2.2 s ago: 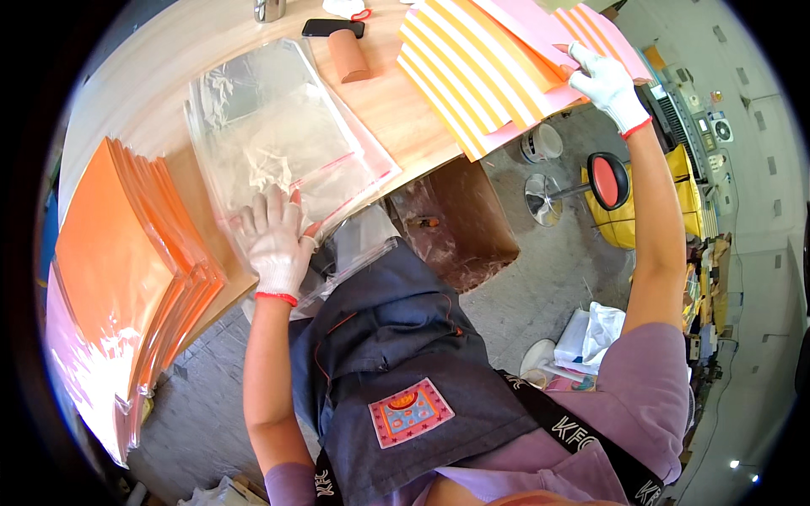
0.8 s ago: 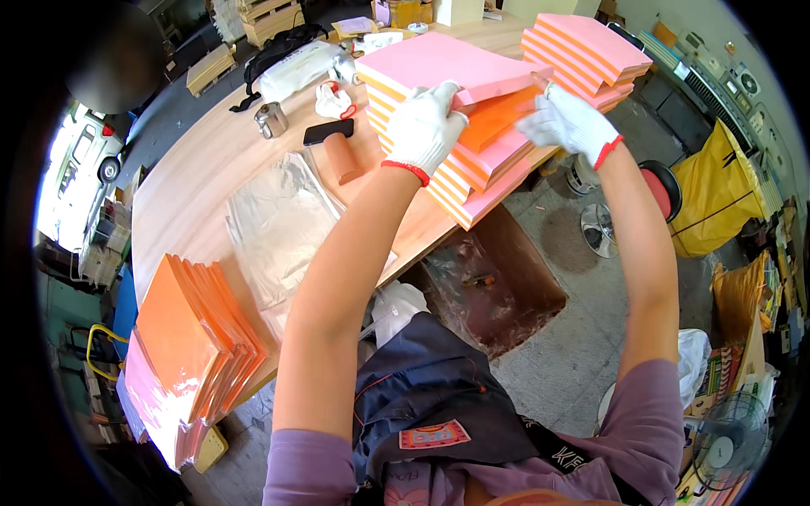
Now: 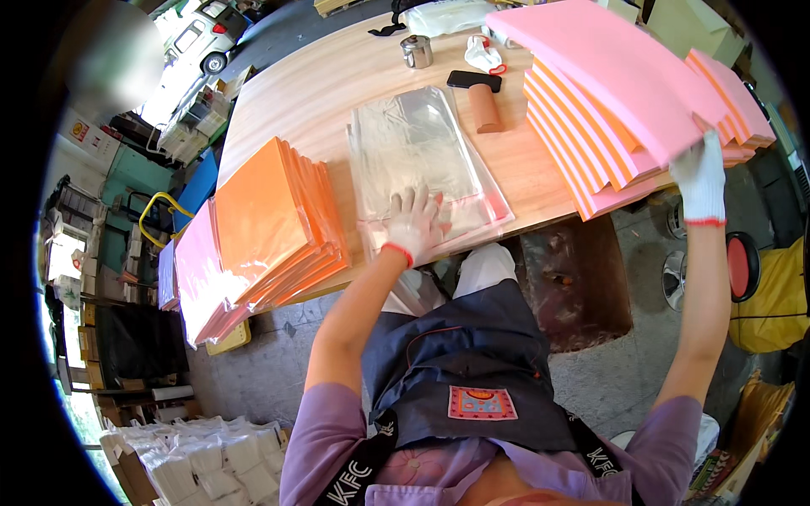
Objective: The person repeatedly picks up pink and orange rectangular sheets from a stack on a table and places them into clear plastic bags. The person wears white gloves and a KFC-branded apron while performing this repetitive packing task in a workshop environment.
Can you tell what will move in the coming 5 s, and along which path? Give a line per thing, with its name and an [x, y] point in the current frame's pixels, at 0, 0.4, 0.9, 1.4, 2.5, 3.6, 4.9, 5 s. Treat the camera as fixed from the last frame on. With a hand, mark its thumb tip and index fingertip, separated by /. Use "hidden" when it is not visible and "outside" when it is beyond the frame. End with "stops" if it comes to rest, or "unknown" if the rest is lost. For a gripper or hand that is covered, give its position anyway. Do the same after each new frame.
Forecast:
pink sheet bundle: [607, 73] [526, 244] [484, 267] [494, 232] [445, 215] [435, 187] stops
clear plastic bag: [411, 152] [407, 152] [411, 152] [405, 157] [419, 179] [430, 196] [441, 197] [442, 195]
left hand: [444, 224]/[437, 196] [408, 217]/[403, 209] [401, 211]/[405, 203] [394, 219]/[400, 204] [421, 265]/[429, 263] [408, 291]/[415, 295] [413, 290]/[424, 273] [412, 288]/[421, 272]
right hand: [703, 121]/[687, 107] [625, 256]/[602, 242] [564, 264]/[547, 251] [559, 253]/[551, 258] [493, 243]/[493, 233] [452, 246]/[443, 227] [515, 243]/[503, 231] [511, 244]/[503, 236]

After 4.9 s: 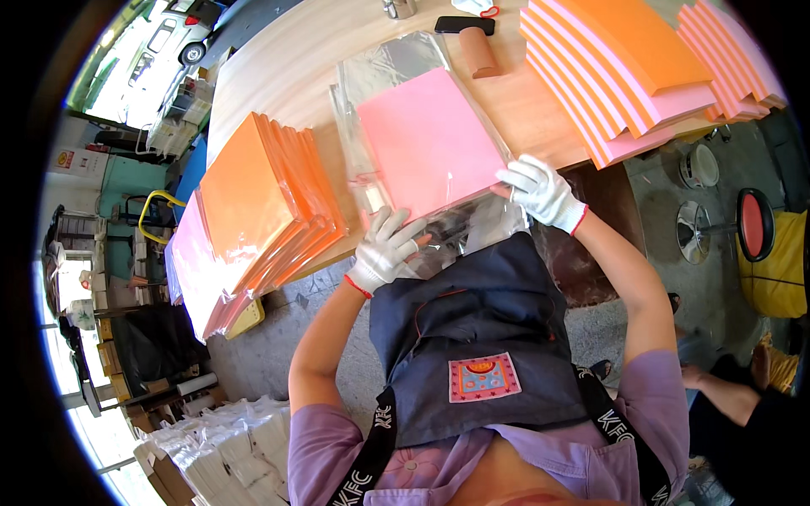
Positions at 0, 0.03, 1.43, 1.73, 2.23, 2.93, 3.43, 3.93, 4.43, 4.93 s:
pink sheet bundle: [430, 142] [431, 140] [442, 182] [431, 173] [346, 164] [196, 264] stops
orange sheet bundle: [633, 38] [633, 38] [633, 38] [633, 38] [633, 38] [633, 38] [633, 38] [617, 24] [610, 19] [617, 6]
clear plastic bag: [434, 152] [435, 150] [442, 182] [431, 173] [344, 165] [196, 264] stops
left hand: [416, 255]/[425, 235] [414, 253]/[422, 235] [412, 254]/[398, 258] [374, 239]/[388, 249] [313, 270]/[296, 238] [203, 319]/[205, 309] [215, 340]/[188, 342] [434, 230]/[421, 197] [424, 156]/[411, 130] [417, 149]/[401, 127]
right hand: [521, 194]/[507, 183] [517, 196]/[507, 188] [504, 210]/[512, 196] [497, 164]/[491, 167] [448, 165]/[436, 134] [205, 264]/[218, 257] [600, 95]/[588, 83] [697, 65]/[700, 77] [704, 57]/[693, 53] [685, 39]/[675, 33]

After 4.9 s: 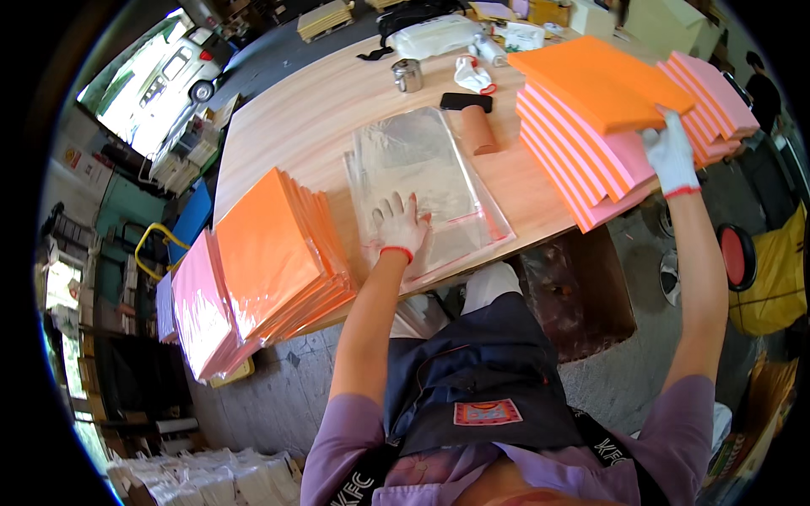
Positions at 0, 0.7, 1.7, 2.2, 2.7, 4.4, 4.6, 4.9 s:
orange sheet bundle: [600, 82] [498, 307] [497, 271] [483, 266] [460, 242] [447, 214] stops
clear plastic bag: [415, 171] [410, 175] [411, 181] [415, 191] [435, 213] [450, 227] stops
left hand: [422, 219]/[408, 197] [410, 253]/[409, 244] [393, 267]/[398, 244] [413, 275]/[401, 264] [447, 304]/[452, 300] [414, 322]/[422, 322] [419, 325]/[423, 329] [414, 310]/[411, 302]
right hand: [657, 106]/[649, 101] [582, 293]/[559, 279] [566, 284]/[554, 284] [548, 286]/[536, 288] [509, 278]/[505, 274] [436, 328]/[439, 322] [586, 260]/[589, 269] [603, 305]/[608, 302]

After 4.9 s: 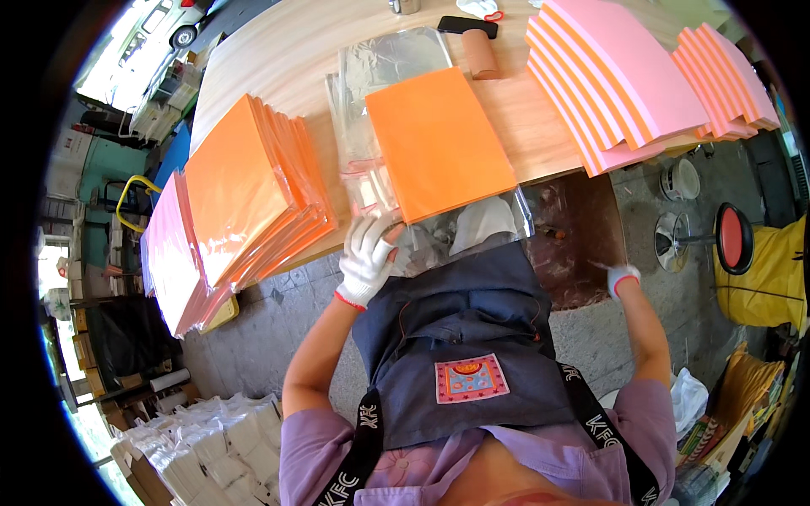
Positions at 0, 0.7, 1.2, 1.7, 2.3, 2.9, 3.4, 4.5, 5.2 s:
orange sheet bundle: [439, 143] [439, 157] [443, 179] [447, 178] [255, 170] [225, 191] stops
pink sheet bundle: [630, 63] [630, 63] [630, 63] [630, 63] [630, 63] [630, 63] [630, 63] [626, 51] [651, 74]
clear plastic bag: [443, 154] [440, 162] [443, 179] [447, 178] [255, 170] [225, 191] stops
left hand: [397, 247]/[393, 238] [403, 259]/[403, 248] [387, 232]/[394, 234] [403, 237]/[398, 240] [226, 260]/[229, 257] [225, 253]/[210, 239] [370, 301]/[365, 288] [404, 280]/[403, 264] [467, 282]/[477, 264]
right hand: [601, 256]/[606, 253] [514, 222]/[516, 217] [517, 201]/[518, 214] [521, 193]/[510, 197] [348, 155]/[344, 146] [480, 122]/[474, 99] [657, 127]/[673, 106] [669, 122]/[682, 114] [674, 113]/[683, 100]

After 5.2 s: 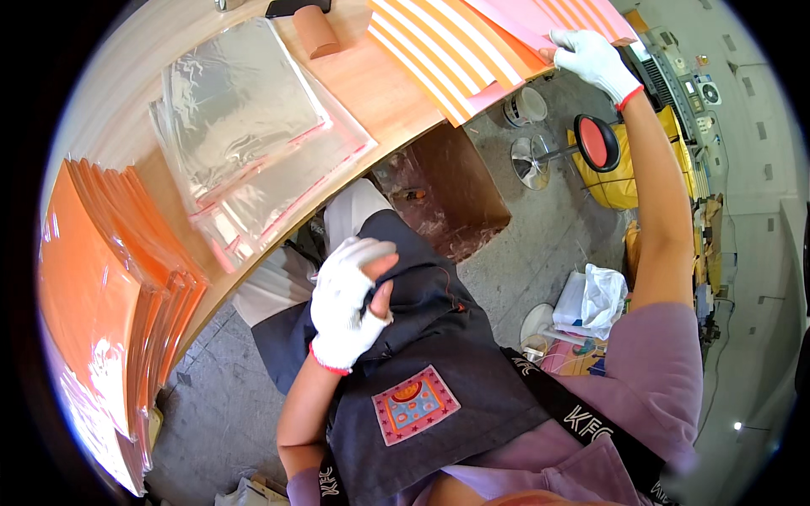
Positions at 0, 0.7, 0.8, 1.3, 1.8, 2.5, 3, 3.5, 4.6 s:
pink sheet bundle: [519, 19] outside outside outside outside [370, 203] [366, 160] [340, 165] [292, 137]
clear plastic bag: [243, 108] [243, 108] [243, 108] [243, 108] [243, 108] [238, 98] [249, 107] [267, 119] [297, 146]
left hand: [387, 281]/[389, 257] [505, 14]/[510, 45] [499, 17]/[510, 46] [494, 16]/[494, 24] [248, 196]/[234, 171] [222, 182]/[217, 168] [222, 176]/[228, 155] [271, 198]/[266, 190] [300, 274]/[305, 276]
right hand: [546, 51]/[552, 39] [536, 52]/[531, 30] [554, 47]/[550, 33] [573, 31]/[543, 26] [552, 26]/[540, 20] [460, 178]/[432, 176] [442, 175]/[438, 183] [410, 189]/[403, 184] [338, 220]/[329, 211]

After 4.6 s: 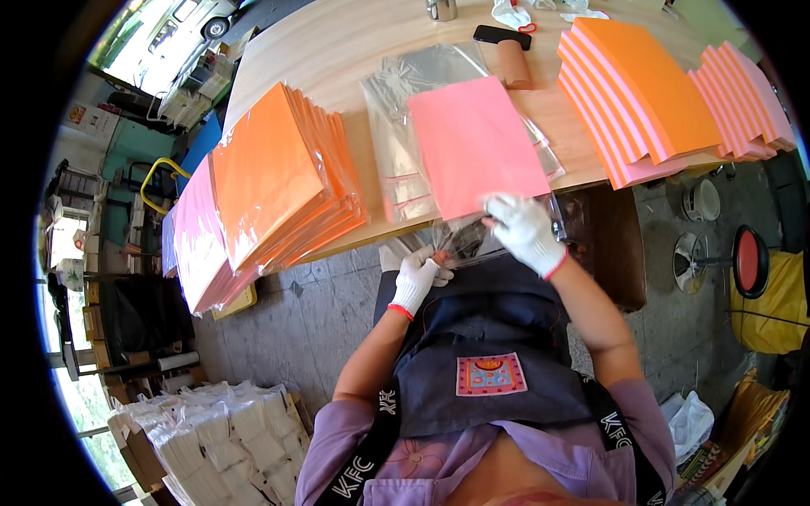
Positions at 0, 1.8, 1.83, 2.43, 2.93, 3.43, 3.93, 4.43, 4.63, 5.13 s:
pink sheet bundle: [477, 145] [481, 164] [483, 168] [482, 180] [488, 161] [174, 230] [197, 237] stops
clear plastic bag: [478, 154] [482, 166] [485, 170] [483, 180] [487, 161] [173, 232] [196, 238] stops
left hand: [443, 253]/[446, 257] [432, 248]/[430, 247] [430, 247]/[428, 249] [427, 231]/[432, 230] [443, 211]/[439, 203] [170, 307]/[173, 287] [199, 291]/[202, 282] [290, 322]/[275, 319] [357, 295]/[344, 283] [390, 290]/[386, 274]
right hand: [489, 224]/[485, 213] [551, 224]/[551, 223] [552, 225]/[553, 226] [551, 212]/[548, 212] [564, 188]/[557, 172] [242, 211]/[264, 202] [199, 237]/[220, 231] [666, 144]/[672, 129] [687, 154]/[702, 139] [677, 156]/[695, 137]

